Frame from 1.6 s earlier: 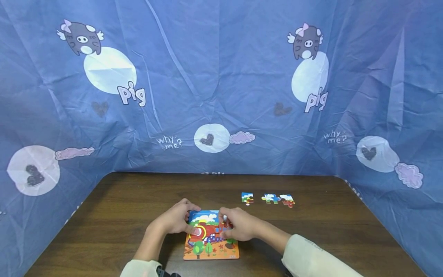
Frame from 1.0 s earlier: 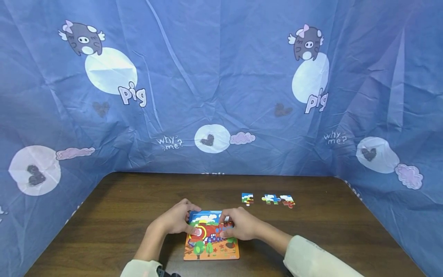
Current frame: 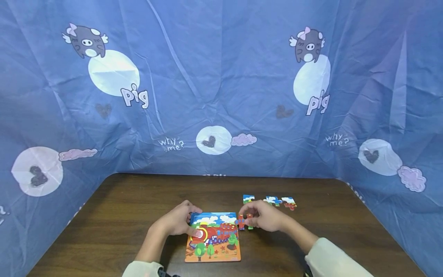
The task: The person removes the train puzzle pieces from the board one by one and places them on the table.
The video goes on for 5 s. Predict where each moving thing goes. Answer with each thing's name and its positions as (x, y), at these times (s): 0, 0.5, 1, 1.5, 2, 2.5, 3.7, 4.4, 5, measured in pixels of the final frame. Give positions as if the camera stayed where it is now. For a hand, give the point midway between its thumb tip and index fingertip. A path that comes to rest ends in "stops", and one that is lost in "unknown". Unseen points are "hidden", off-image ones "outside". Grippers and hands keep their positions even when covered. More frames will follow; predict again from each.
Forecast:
red train carriage puzzle piece: (245, 222) (268, 215) (291, 215) (295, 216) stops
left hand: (201, 220) (201, 220) (200, 219) (200, 220) (201, 218) (204, 220) (207, 247) stops
right hand: (238, 215) (263, 207) (285, 209) (288, 208) (266, 207) (245, 210) (213, 224) stops

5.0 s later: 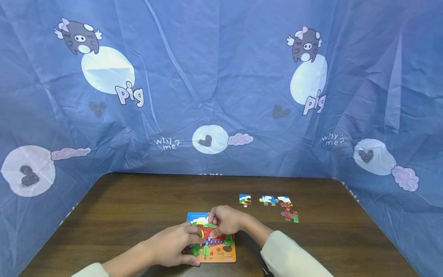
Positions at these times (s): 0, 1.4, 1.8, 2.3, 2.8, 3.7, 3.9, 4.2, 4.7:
red train body puzzle piece with blue wheel: (209, 232) (214, 225) (230, 214) (252, 211) (271, 213) stops
left hand: (202, 248) (203, 249) (203, 249) (203, 248) (203, 248) (203, 249) (204, 249) (203, 248) (195, 233)
right hand: (210, 226) (218, 213) (230, 203) (253, 200) (271, 203) (270, 204) (268, 204) (260, 204) (241, 209)

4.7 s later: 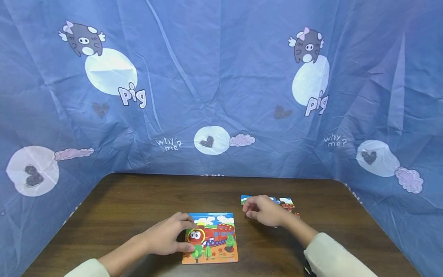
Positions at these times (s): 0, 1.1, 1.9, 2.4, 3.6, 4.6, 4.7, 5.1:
train face puzzle piece: (196, 235) (196, 235) (196, 234) (196, 233) (217, 223) (249, 215) stops
right hand: (242, 210) (204, 227) (203, 230) (201, 228) (221, 216) (251, 208) stops

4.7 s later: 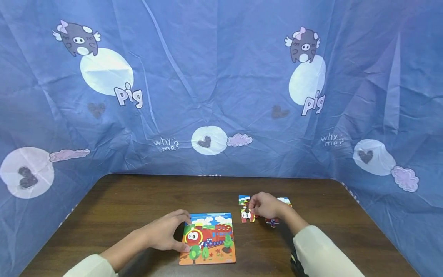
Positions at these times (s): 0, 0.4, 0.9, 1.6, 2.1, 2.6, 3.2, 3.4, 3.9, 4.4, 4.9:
orange corner puzzle piece with green tree: (226, 250) (226, 250) (226, 250) (226, 250) (226, 250) (226, 250) (226, 249) (226, 249) (225, 249) (233, 248) (248, 241)
right hand: (249, 208) (250, 209) (242, 216) (221, 243) (221, 243) (222, 243) (222, 243) (222, 243) (223, 241) (230, 238) (251, 226)

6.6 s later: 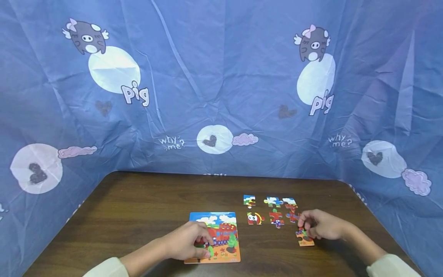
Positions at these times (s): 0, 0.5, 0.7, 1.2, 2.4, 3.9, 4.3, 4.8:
orange edge puzzle piece with small tree: (213, 252) (213, 252) (213, 252) (213, 252) (212, 251) (212, 249) (225, 244) (248, 238)
right hand: (299, 226) (298, 225) (293, 222) (267, 219) (218, 241) (218, 238) (229, 234) (253, 227)

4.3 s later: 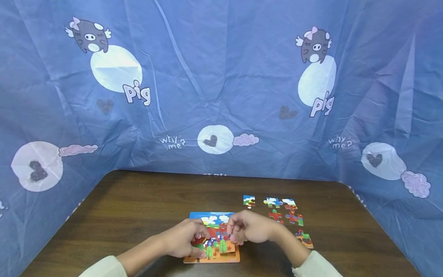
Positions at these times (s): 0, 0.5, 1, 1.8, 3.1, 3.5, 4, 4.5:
orange edge puzzle piece with small tree: (225, 244) (248, 239) (262, 238) (279, 233) (279, 238) stops
right hand: (229, 234) (253, 228) (265, 227) (279, 223) (280, 226) (280, 224) (271, 220) (254, 223)

